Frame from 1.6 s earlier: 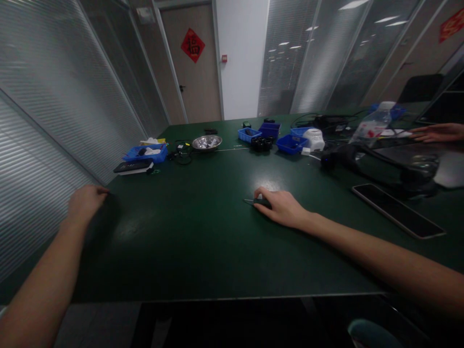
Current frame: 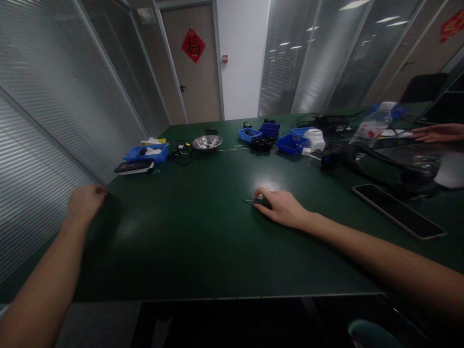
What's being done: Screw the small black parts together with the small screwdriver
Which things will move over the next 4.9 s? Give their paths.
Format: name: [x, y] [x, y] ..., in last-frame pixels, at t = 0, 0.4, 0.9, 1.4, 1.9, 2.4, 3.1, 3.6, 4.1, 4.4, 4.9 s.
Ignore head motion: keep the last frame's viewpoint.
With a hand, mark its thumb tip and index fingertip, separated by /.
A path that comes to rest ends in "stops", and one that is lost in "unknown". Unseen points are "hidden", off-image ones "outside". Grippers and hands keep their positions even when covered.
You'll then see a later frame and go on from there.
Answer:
small screwdriver: [259, 201] [259, 202] [258, 203] [256, 204] [252, 204] [249, 202] [248, 204] [248, 205] [247, 208] stops
small black plastic part: hidden [107, 194] [111, 195] [227, 208] [231, 210] [228, 205] [230, 205] [231, 208] [234, 211] stops
left hand: [107, 194]/[105, 192] [107, 194]/[103, 192] [110, 194]/[109, 190] [226, 213]/[235, 207] [231, 215]/[238, 202] [227, 209]/[230, 204] [228, 208]/[231, 204] [229, 210]/[233, 206] [232, 213]/[236, 210] [233, 215]/[237, 217] [236, 222]/[241, 212]
right hand: [258, 206]/[256, 198] [258, 207]/[256, 199] [257, 207]/[256, 199] [257, 211]/[254, 202] [256, 211]/[251, 202] [255, 209]/[253, 202] [256, 210]/[251, 203] [253, 211]/[248, 204] [254, 215]/[246, 208] [252, 223]/[242, 213] [251, 218]/[244, 209]

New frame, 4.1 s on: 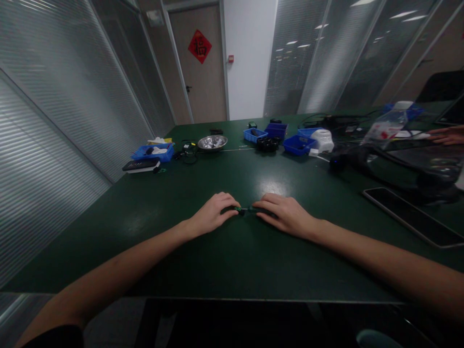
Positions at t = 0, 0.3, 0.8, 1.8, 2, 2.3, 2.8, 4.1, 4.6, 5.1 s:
small black plastic part: [240, 211] [240, 216] [240, 213] [240, 213] [241, 212] [223, 202] [147, 186] [135, 187] hidden hidden
left hand: [238, 213]/[242, 210] [239, 215]/[243, 217] [242, 222]/[248, 212] [240, 219]/[243, 210] [240, 216]/[244, 211] [223, 202]/[223, 200] [146, 188]/[147, 184] [132, 189]/[134, 185] [137, 188]/[139, 183] [137, 188]/[140, 184]

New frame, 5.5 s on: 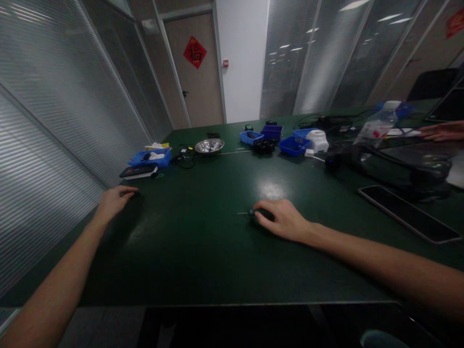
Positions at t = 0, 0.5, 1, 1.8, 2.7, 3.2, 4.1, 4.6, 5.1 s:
small black plastic part: hidden [136, 194] [136, 194] [136, 195] [138, 193] [142, 187] [235, 213] stops
left hand: [133, 193]/[135, 190] [133, 193]/[134, 190] [133, 193]/[133, 190] [134, 196]/[139, 191] [136, 198]/[140, 188] [138, 195]/[147, 184] [233, 216]/[247, 196] [233, 217]/[234, 214] [234, 218]/[236, 215]

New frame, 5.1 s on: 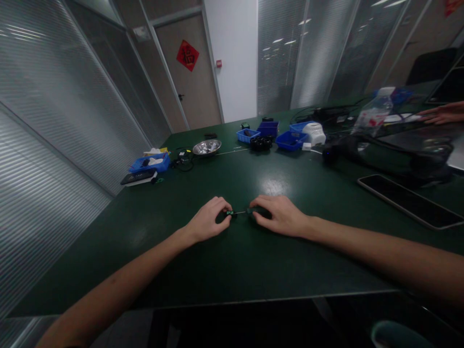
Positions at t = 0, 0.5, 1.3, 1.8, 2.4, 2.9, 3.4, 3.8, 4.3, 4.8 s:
small screwdriver: [251, 211] [252, 211] [251, 211] [250, 215] [243, 220] [247, 215] [250, 211] [253, 208] stops
small black plastic part: [231, 214] [232, 214] [231, 215] [234, 217] [234, 223] [238, 224] [243, 225] [242, 225] [232, 227] [234, 225]
left hand: [230, 218]/[232, 214] [230, 217]/[232, 214] [230, 219]/[233, 215] [233, 221]/[235, 218] [233, 220]/[235, 227] [243, 235]/[244, 227] [242, 233]/[248, 209] [238, 230]/[242, 222] [228, 230]/[234, 226] [227, 227]/[242, 217]
right hand: [256, 215]/[251, 209] [256, 215]/[252, 209] [256, 216]/[250, 210] [256, 221]/[247, 213] [257, 227]/[245, 222] [253, 229]/[243, 221] [254, 220]/[248, 210] [256, 214]/[252, 206] stops

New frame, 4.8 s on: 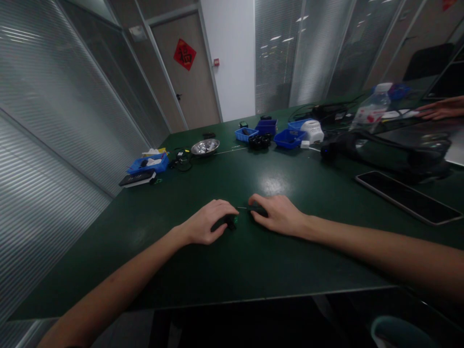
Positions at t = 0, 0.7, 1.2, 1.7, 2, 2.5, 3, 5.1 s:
small black plastic part: [231, 224] [230, 223] [230, 223] [230, 223] [232, 225] [179, 193] [132, 197] hidden
left hand: [225, 227]/[240, 216] [222, 211]/[232, 209] [225, 210]/[230, 209] [224, 209]/[227, 209] [229, 225]/[233, 224] [178, 195]/[180, 193] [132, 195]/[131, 196] [130, 198]/[128, 197]

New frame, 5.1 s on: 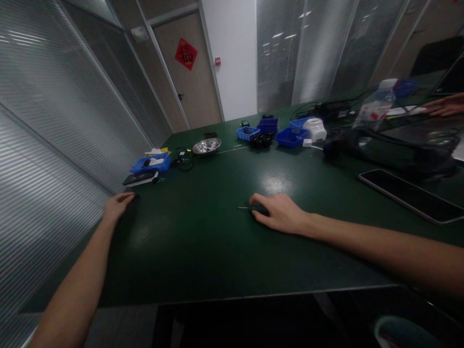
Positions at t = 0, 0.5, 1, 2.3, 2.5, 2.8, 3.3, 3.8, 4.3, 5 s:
small black plastic part: [136, 196] [136, 196] [136, 196] [134, 196] [134, 196] [145, 194] [238, 215] [233, 210] [234, 212] [236, 215]

